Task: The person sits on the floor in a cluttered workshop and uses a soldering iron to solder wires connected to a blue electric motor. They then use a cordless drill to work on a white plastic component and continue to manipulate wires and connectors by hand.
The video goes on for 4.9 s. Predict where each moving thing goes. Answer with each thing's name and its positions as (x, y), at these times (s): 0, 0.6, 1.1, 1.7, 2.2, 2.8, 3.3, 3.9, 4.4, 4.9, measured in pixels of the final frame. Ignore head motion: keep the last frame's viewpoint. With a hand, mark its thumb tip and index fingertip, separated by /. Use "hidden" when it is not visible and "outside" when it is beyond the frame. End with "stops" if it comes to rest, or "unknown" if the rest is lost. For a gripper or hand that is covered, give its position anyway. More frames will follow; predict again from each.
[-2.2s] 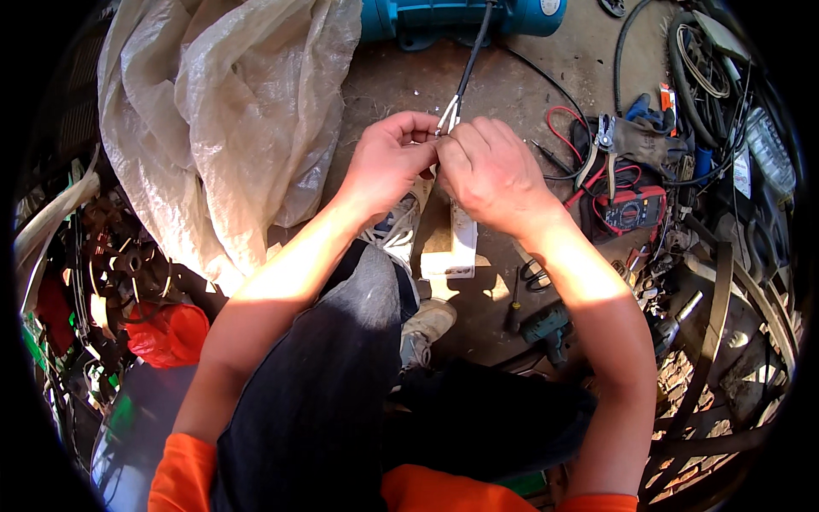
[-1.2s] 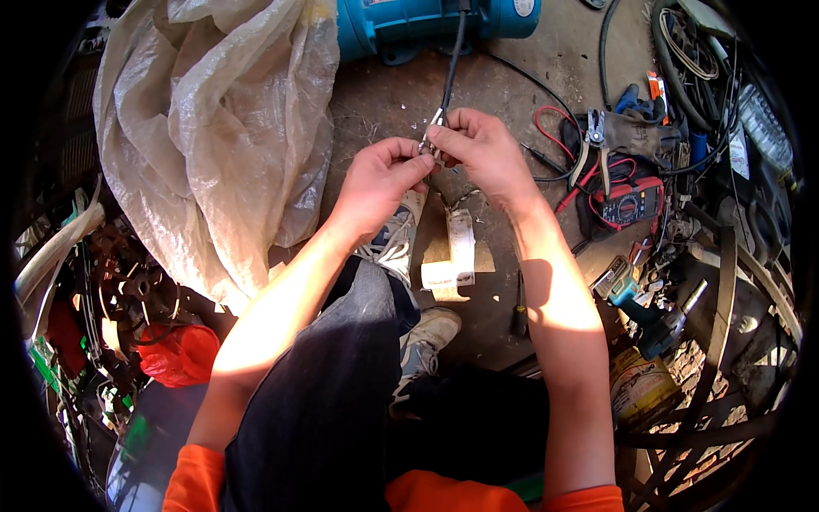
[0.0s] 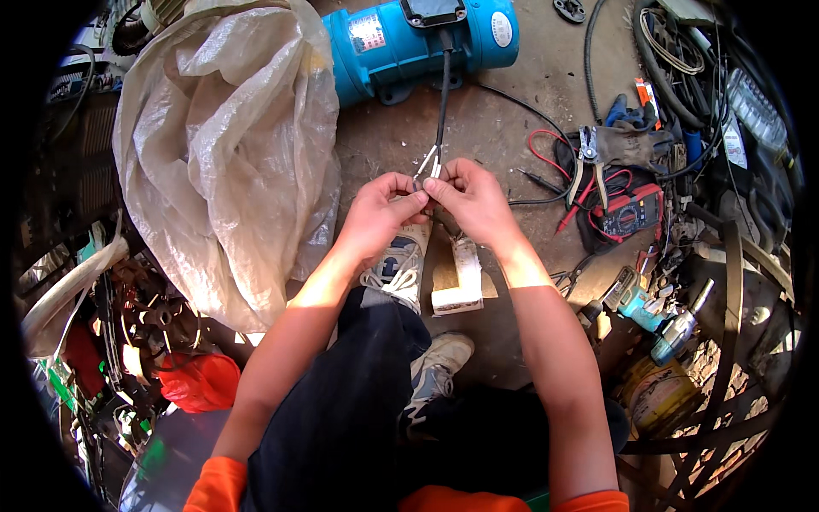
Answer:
left hand: (424, 194)/(423, 190) (427, 179)/(438, 165) (439, 169)/(436, 173) (433, 171)/(436, 172) (433, 165)/(439, 166) (444, 168)/(443, 169) (437, 163)/(439, 167) (437, 164)/(440, 171) (434, 176)/(433, 184) (420, 155)/(429, 160)
right hand: (427, 179)/(432, 185) (438, 188)/(435, 190) (440, 191)/(434, 198) (432, 197)/(430, 198) (441, 202)/(436, 203) (444, 201)/(439, 201) (441, 201)/(438, 203) (441, 149)/(437, 157) stops

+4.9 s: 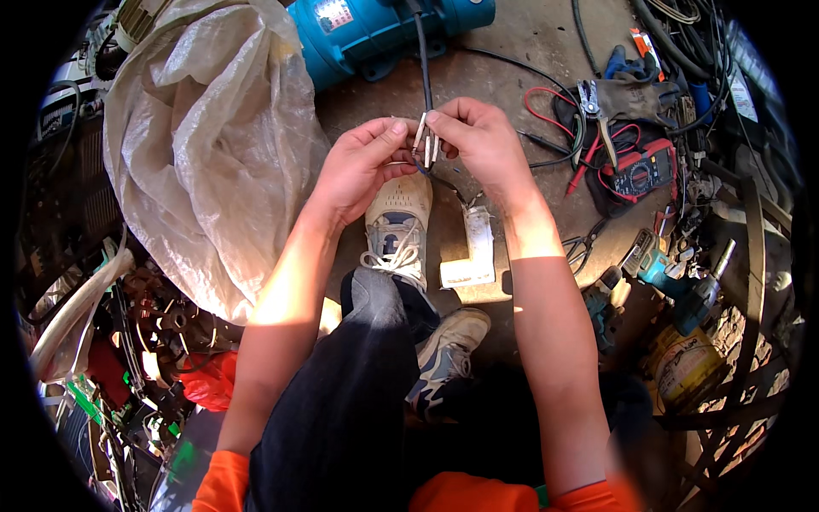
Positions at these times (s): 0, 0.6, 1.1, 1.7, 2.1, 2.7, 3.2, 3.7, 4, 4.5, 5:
left hand: (406, 125)/(418, 130) (430, 130)/(429, 135) (429, 130)/(431, 134) (439, 126)/(434, 134) (432, 135)/(432, 138) (421, 140)/(425, 146) (421, 139)/(428, 142) (412, 151)/(426, 152) (415, 151)/(426, 154) (416, 154)/(428, 162) (423, 144)/(416, 145)
right hand: (430, 117)/(430, 126) (437, 114)/(436, 124) (438, 113)/(439, 123) (438, 109)/(440, 123) (426, 107)/(429, 122) (417, 106)/(421, 124) (416, 105)/(419, 124) (415, 105)/(415, 126) (421, 107)/(420, 124) (416, 107)/(419, 122) (412, 109)/(414, 121)

